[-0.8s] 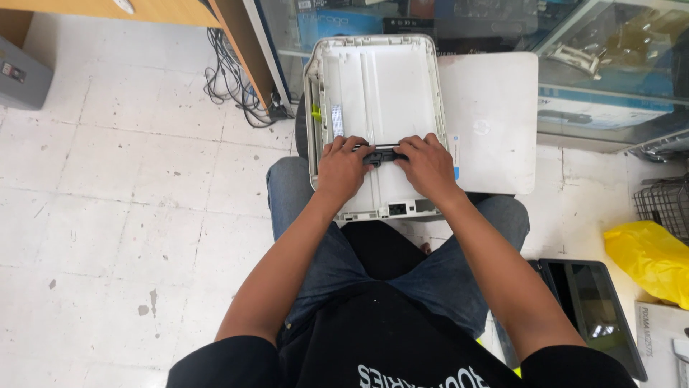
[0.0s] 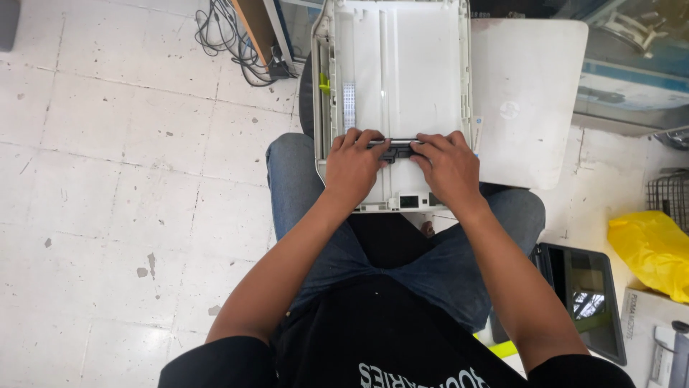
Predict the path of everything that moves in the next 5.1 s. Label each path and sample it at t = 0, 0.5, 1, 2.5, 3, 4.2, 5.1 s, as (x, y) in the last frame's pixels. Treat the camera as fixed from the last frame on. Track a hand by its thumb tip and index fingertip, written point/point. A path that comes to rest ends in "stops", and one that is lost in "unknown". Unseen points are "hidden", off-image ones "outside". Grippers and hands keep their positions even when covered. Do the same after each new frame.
black scanner sensor bar: (398, 149) (397, 69) (399, 30) (399, 161) (396, 62) (396, 84) (398, 176)
left hand: (382, 164)/(386, 143) (378, 87)/(385, 66) (381, 46)/(386, 26) (382, 178)/(386, 157) (378, 80)/(383, 59) (377, 98)/(381, 79) (381, 191)/(384, 170)
right hand: (416, 158)/(414, 150) (415, 79)/(411, 70) (413, 42)/(411, 29) (412, 170)/(412, 160) (411, 72)/(410, 62) (413, 96)/(411, 86) (418, 181)/(413, 176)

